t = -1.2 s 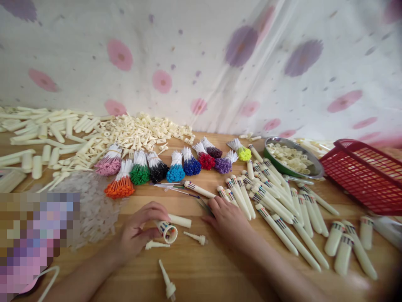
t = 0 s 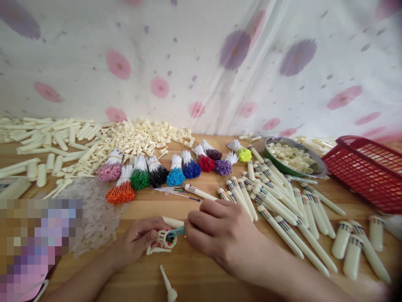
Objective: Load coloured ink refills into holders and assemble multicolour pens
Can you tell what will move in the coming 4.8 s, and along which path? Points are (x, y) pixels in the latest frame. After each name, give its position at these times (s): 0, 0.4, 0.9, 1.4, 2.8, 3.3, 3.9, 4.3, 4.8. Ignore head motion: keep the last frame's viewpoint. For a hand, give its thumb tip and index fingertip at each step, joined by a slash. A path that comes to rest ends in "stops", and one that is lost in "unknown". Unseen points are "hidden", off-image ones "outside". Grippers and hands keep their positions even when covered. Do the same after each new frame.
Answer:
cream slotted pen refill holder: (166, 238) (167, 239) (168, 230) (166, 217) (167, 218) (167, 219) (172, 227) stops
teal tweezers: (179, 231) (177, 236) (171, 237) (208, 206) (211, 212) (211, 212) (211, 212) (211, 212) hidden
purple-tipped ink refill: hidden hidden hidden hidden hidden hidden (201, 227) (195, 231) (183, 227)
left hand: (158, 233)/(172, 235) (159, 237)/(173, 235) (160, 233)/(170, 223) (156, 219)/(165, 214) (157, 219)/(165, 214) (158, 220)/(166, 216) (159, 224)/(166, 223) (161, 225)/(168, 225) (164, 225)/(170, 223)
right hand: (190, 235)/(193, 238) (192, 236)/(197, 245) (195, 231)/(197, 245) (213, 208)/(217, 209) (234, 167)/(236, 164) (232, 166)/(233, 175) (223, 235)/(241, 249) (212, 235)/(227, 243) (186, 226)/(191, 233)

